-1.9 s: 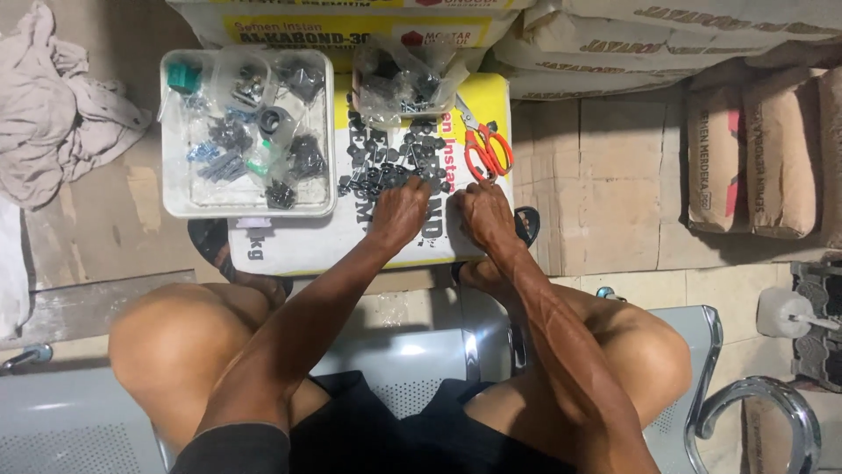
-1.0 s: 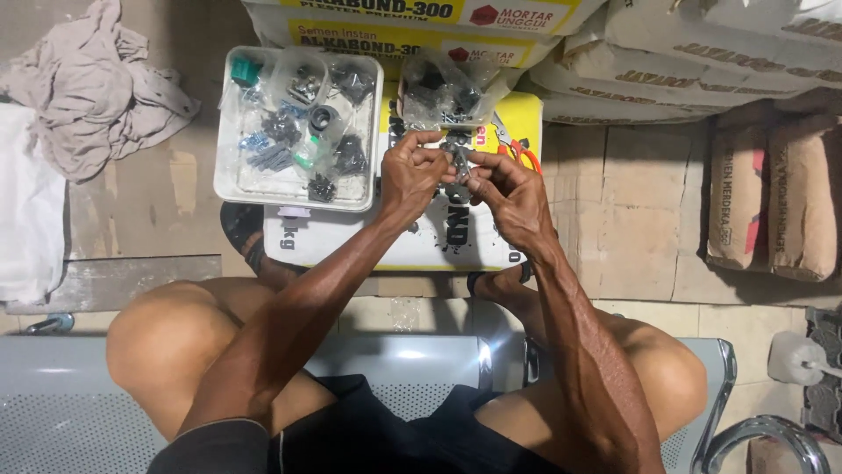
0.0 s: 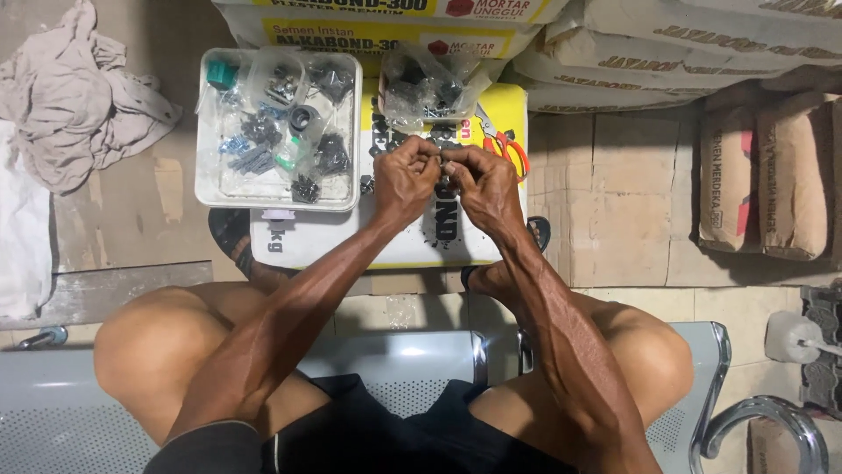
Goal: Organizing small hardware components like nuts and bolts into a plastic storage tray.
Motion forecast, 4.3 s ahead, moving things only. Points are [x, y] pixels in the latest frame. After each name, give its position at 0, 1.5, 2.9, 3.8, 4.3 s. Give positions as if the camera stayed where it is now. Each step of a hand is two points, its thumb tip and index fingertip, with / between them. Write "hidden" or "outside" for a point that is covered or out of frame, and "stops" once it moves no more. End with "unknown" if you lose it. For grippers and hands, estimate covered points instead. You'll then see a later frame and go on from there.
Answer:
small black and metal part: hidden hidden [433, 174] [429, 163] [455, 161]
left hand: [430, 162]/[435, 158] [437, 218]/[443, 217] [426, 164]/[426, 158] [417, 163]/[432, 161] [419, 205]/[416, 208]
right hand: [448, 164]/[438, 153] [493, 220]/[485, 207] [438, 193]/[433, 170] [432, 163]/[436, 158] [457, 165]/[459, 156]

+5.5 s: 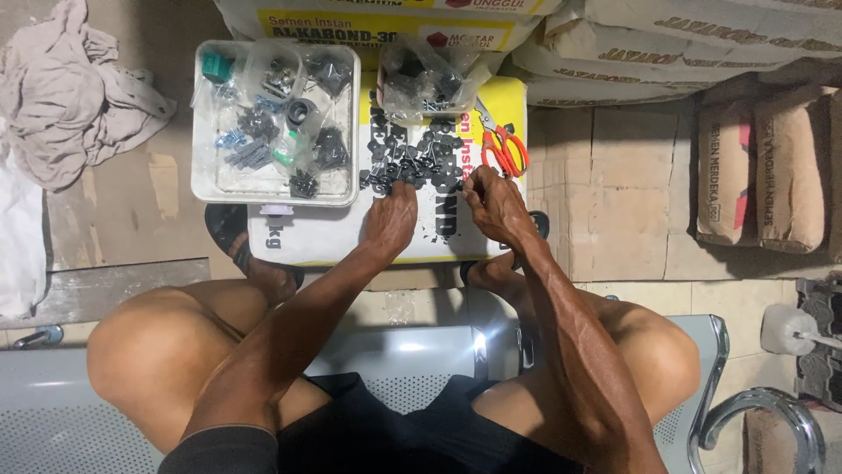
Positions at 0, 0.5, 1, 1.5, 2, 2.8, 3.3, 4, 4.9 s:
left hand: [402, 208]/[406, 203] [427, 192]/[426, 176] [427, 164]/[425, 159] [423, 167]/[425, 160] [427, 170]/[432, 167] [415, 201]/[415, 202] [408, 216]/[402, 206] [446, 202]/[451, 194] [449, 215]/[452, 199]
right hand: [468, 193]/[468, 193] [460, 180]/[456, 175] [454, 180]/[446, 166] [446, 181]/[438, 171] [443, 173]/[436, 164] [430, 158]/[426, 152] [511, 202]/[507, 202] [487, 207]/[485, 202] [494, 176]/[488, 175]

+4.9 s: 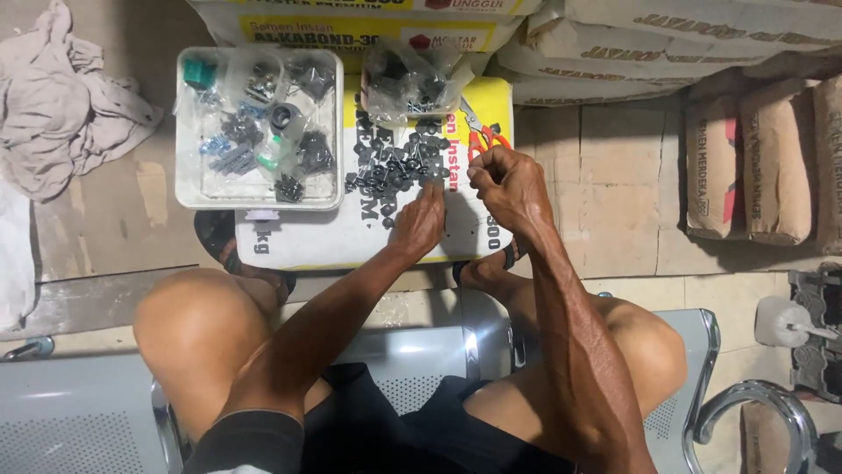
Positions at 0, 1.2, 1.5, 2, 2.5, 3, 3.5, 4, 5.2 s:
small black and metal part: hidden [426, 156] [434, 149] [414, 146] [403, 161] hidden hidden hidden hidden
left hand: [436, 214]/[439, 198] [412, 144]/[412, 140] [427, 152]/[436, 150] [406, 154]/[411, 147] [380, 230]/[375, 235] [397, 217]/[387, 226] [411, 181]/[414, 158] [420, 172]/[425, 179] [426, 152]/[418, 144]
right hand: [477, 174]/[471, 174] [436, 169]/[429, 157] [440, 159]/[435, 148] [423, 151]/[425, 144] [407, 162]/[403, 152] [425, 178]/[424, 165] [441, 169]/[438, 163] [447, 164]/[442, 152] [450, 175]/[449, 157]

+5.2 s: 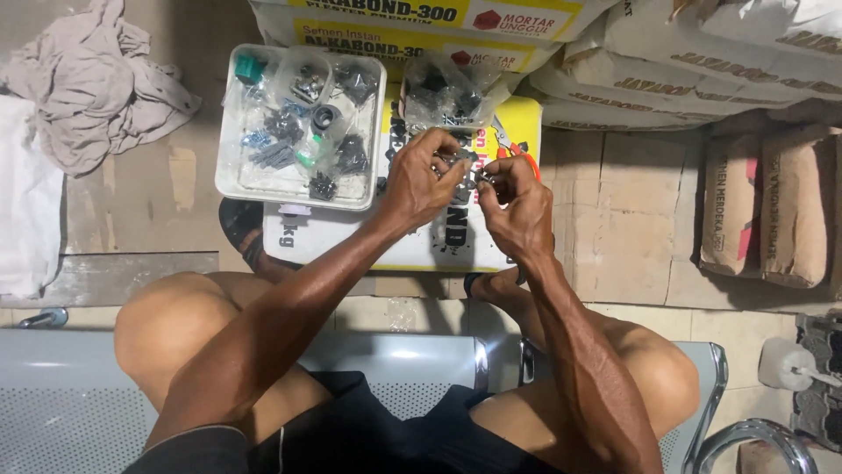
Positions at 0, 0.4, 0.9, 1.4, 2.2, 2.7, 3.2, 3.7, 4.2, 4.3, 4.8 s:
left hand: [466, 163]/[460, 155] [464, 179]/[469, 177] [463, 177]/[467, 177] [448, 216]/[445, 219] [440, 234]/[436, 237] [433, 228]/[428, 231] [458, 190]/[464, 186] [447, 186]/[452, 192] [459, 185]/[459, 191] [461, 188]/[461, 193] [444, 188]/[451, 194]
right hand: [487, 187]/[488, 170] [472, 196]/[477, 183] [496, 175]/[503, 176] [489, 228]/[492, 225] [485, 213]/[482, 209] [445, 176]/[443, 176] [485, 184]/[479, 179] [468, 189]/[469, 185] [480, 193]/[478, 183] [479, 197]/[479, 190] [461, 202]/[472, 193]

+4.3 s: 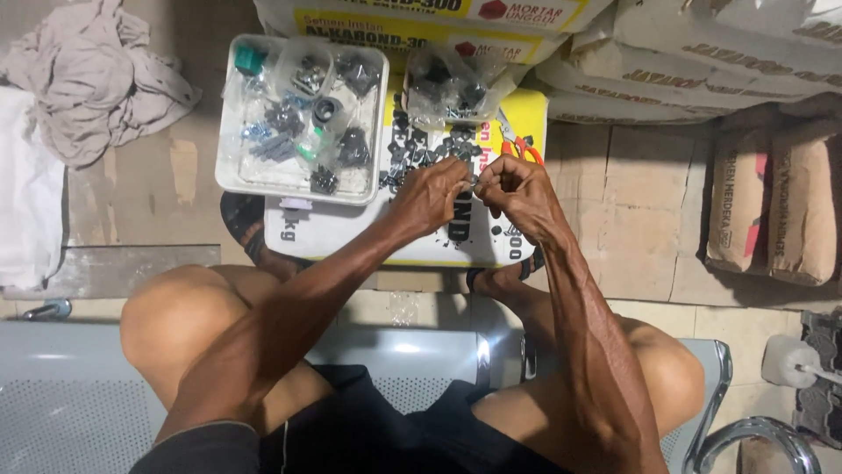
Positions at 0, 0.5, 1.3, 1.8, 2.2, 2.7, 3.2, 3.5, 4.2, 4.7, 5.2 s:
small round metal and black cap: hidden hidden hidden hidden hidden [469, 176] [473, 164] [474, 171] [481, 181] [480, 176] [492, 185]
left hand: [462, 183]/[463, 187] [445, 183]/[452, 188] [459, 183]/[455, 188] [437, 198]/[442, 197] [431, 199]/[434, 197] [458, 170]/[465, 169] [467, 166]/[471, 162] [471, 172]/[466, 170] [472, 179]/[478, 178] [476, 176]/[481, 169] [482, 186]/[484, 185]
right hand: [481, 192]/[481, 185] [462, 196]/[474, 188] [482, 219]/[487, 207] [482, 186]/[487, 175] [453, 167]/[453, 169] [485, 171]/[478, 176] [481, 173]/[479, 165] [480, 178]/[475, 168] [475, 194]/[483, 187] [485, 182]/[492, 180] [493, 201]/[501, 204]

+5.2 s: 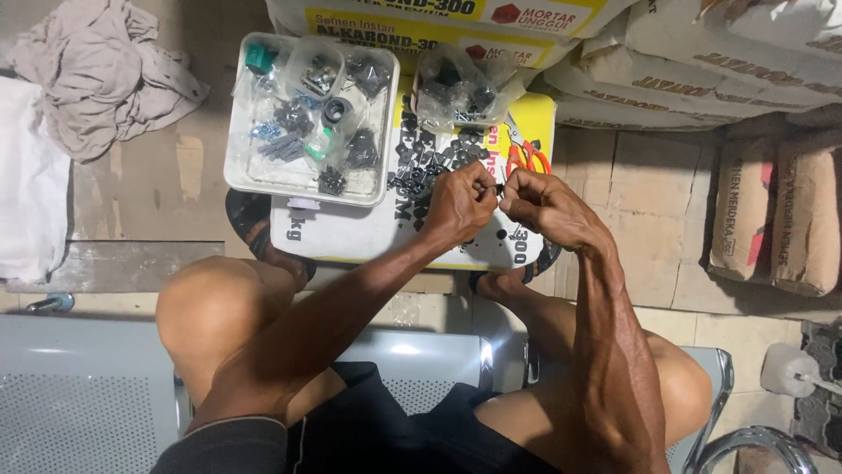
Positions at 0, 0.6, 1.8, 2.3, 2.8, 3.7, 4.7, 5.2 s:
small round metal and black cap: hidden hidden [472, 177] [483, 182] [505, 160] hidden hidden hidden
left hand: [490, 190]/[491, 189] [448, 206]/[447, 212] [440, 170]/[451, 136] [465, 178]/[475, 182] [489, 154]/[483, 139] [440, 205]/[440, 207] [444, 184]/[448, 186] [488, 177]/[487, 180]
right hand: [502, 206]/[510, 209] [490, 202]/[492, 197] [472, 175]/[470, 167] [500, 181]/[497, 170] [504, 162]/[516, 155] [497, 194]/[500, 192] [475, 168]/[476, 167] [509, 184]/[503, 177]

